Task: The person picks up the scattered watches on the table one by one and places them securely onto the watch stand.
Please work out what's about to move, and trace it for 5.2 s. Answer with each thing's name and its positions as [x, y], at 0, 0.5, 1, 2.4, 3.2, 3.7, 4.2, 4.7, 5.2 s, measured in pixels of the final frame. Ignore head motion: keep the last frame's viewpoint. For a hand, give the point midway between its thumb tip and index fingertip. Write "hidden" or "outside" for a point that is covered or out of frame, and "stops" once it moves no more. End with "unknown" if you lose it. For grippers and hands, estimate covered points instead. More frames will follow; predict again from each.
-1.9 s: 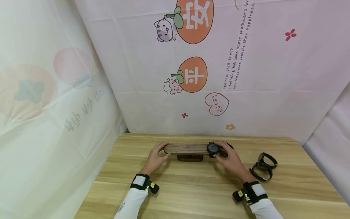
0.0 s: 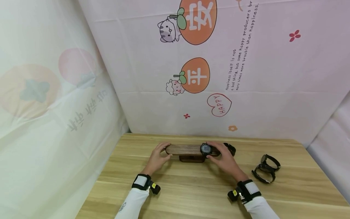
black digital sports watch: [206, 150] [204, 150] [203, 149] [198, 149] stops
right hand: [211, 149] [208, 149] [207, 149] [203, 149] [204, 150] [219, 148] [232, 151] [232, 152] [230, 153]

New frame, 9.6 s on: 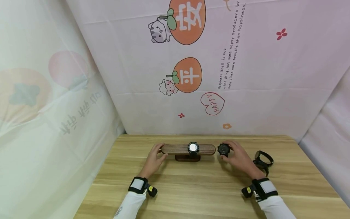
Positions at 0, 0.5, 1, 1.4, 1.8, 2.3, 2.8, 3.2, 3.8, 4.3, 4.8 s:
black digital sports watch: [224, 150] [222, 149] [222, 149] [221, 149] [219, 149] [216, 149] [214, 149] [212, 149] [211, 149] [208, 149] [206, 148]
right hand: [226, 149] [225, 148] [224, 148] [222, 148] [221, 149] [218, 149] [216, 148] [214, 148] [213, 148] [210, 147] [208, 147]

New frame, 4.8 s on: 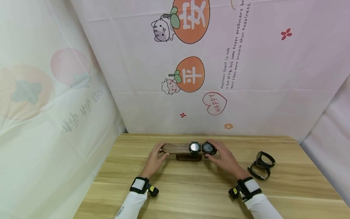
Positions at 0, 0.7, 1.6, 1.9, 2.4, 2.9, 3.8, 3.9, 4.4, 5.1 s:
black digital sports watch: [260, 170] [260, 170] [260, 170] [260, 170] [260, 170] [260, 170] [259, 170] [259, 171] [256, 172] [249, 173]
left hand: [171, 148] [171, 148] [169, 151] [169, 154] [174, 159] [184, 163] [192, 168] stops
right hand: [210, 147] [208, 147] [217, 146] [226, 149] [252, 161] [272, 168] [272, 170] [272, 171] [269, 171] [262, 172]

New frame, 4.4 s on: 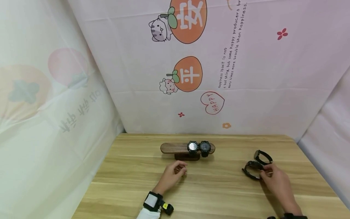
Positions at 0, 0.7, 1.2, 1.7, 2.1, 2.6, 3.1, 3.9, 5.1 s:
black digital sports watch: [253, 170] [247, 172] [240, 172] [229, 172] [222, 171] [215, 170] [210, 171] [209, 169] [206, 167]
left hand: [190, 167] [191, 167] [192, 168] [196, 168] [199, 168] [203, 167] [207, 167] [206, 168] [203, 166]
right hand: [266, 170] [259, 171] [252, 171] [241, 170] [233, 170] [226, 168] [221, 169] [220, 168] [216, 167]

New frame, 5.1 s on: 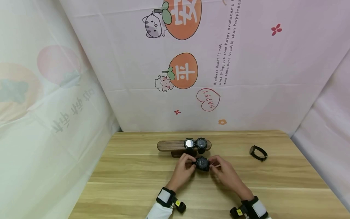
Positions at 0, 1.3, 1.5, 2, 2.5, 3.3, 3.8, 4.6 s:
right hand: [212, 163] [209, 164] [209, 165] [207, 164] [207, 164] [208, 160] [215, 146] [210, 145]

